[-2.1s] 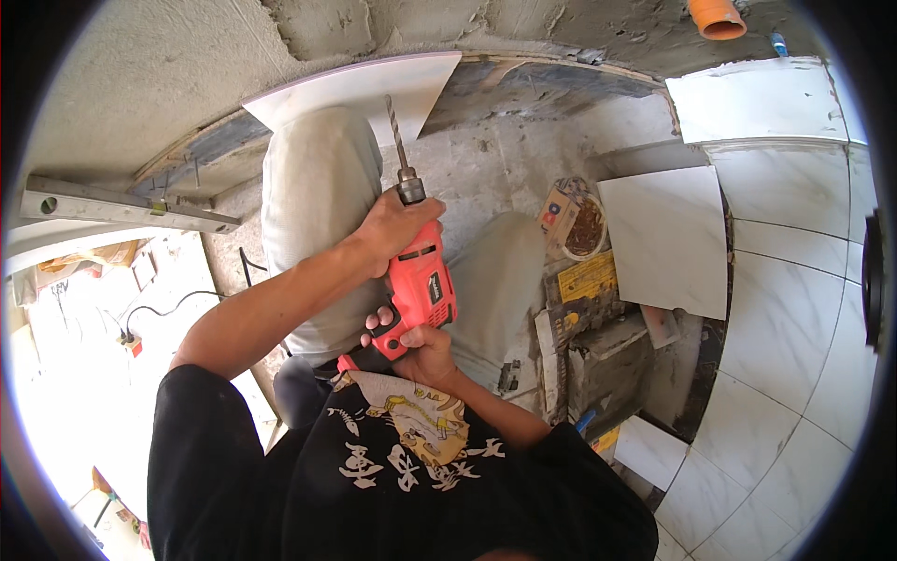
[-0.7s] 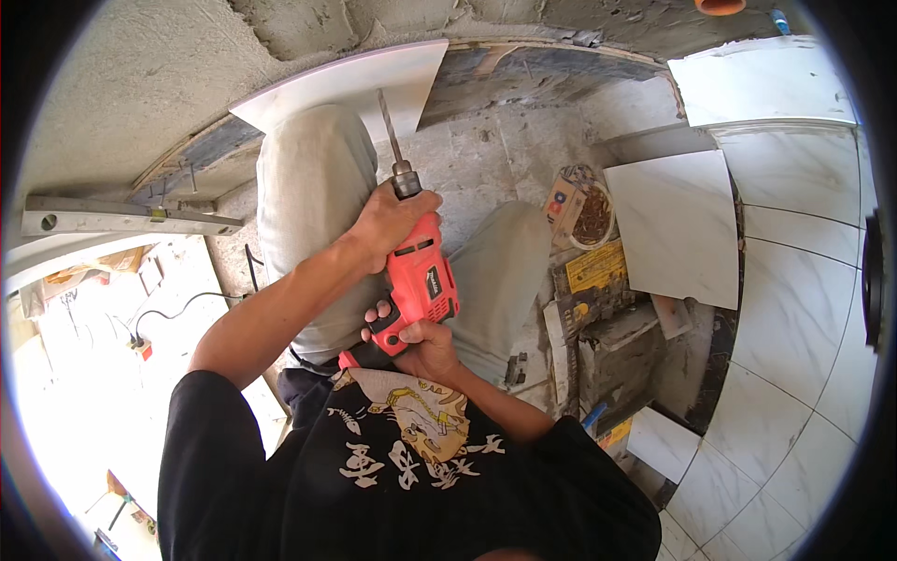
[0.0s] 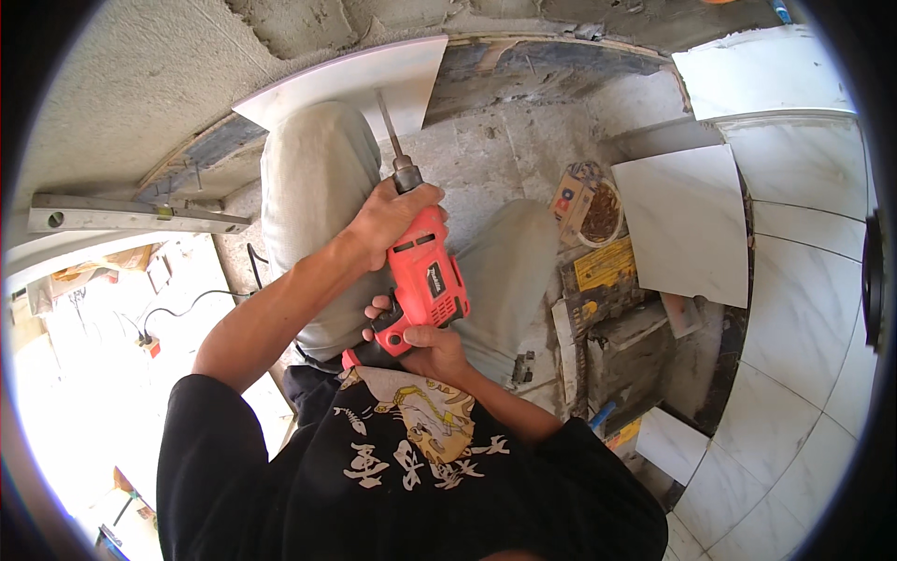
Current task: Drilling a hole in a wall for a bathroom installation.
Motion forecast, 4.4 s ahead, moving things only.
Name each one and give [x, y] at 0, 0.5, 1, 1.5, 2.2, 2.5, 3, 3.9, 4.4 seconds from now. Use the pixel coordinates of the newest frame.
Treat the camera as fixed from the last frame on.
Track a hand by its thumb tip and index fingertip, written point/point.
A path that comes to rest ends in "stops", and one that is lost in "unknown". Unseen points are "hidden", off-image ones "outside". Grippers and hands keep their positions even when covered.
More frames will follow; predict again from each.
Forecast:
left hand: [441, 191]/[433, 202] [441, 190]/[436, 201] [440, 192]/[434, 201] [440, 207]/[428, 217] stops

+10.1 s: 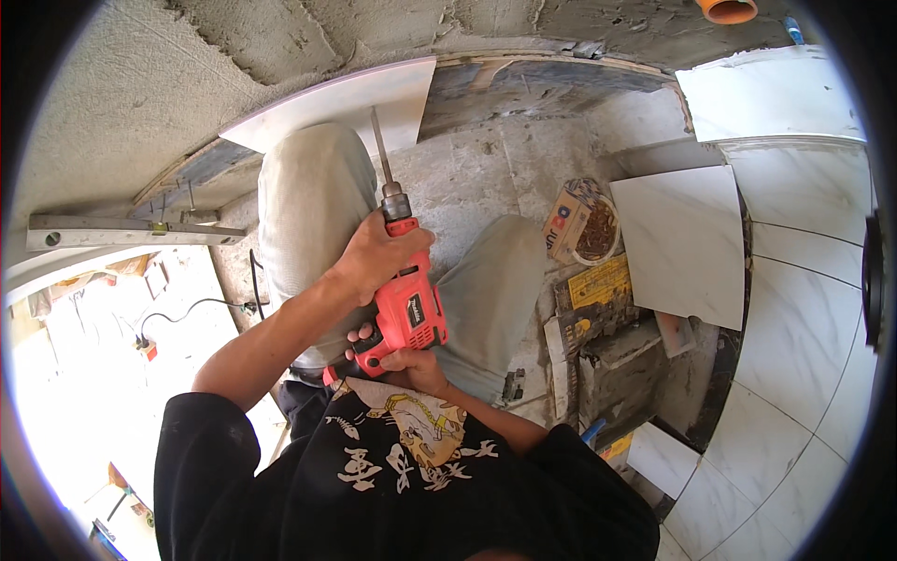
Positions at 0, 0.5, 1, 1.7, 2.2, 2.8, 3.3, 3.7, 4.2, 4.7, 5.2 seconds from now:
right hand: [387, 365]/[368, 319] [387, 365]/[369, 322] [378, 356]/[374, 319] [393, 357]/[377, 309] [409, 347]/[380, 299] [404, 356]/[376, 309] [392, 361]/[371, 315] [395, 361]/[376, 321] [396, 360]/[379, 325] [392, 358]/[373, 312] [395, 357]/[380, 324]

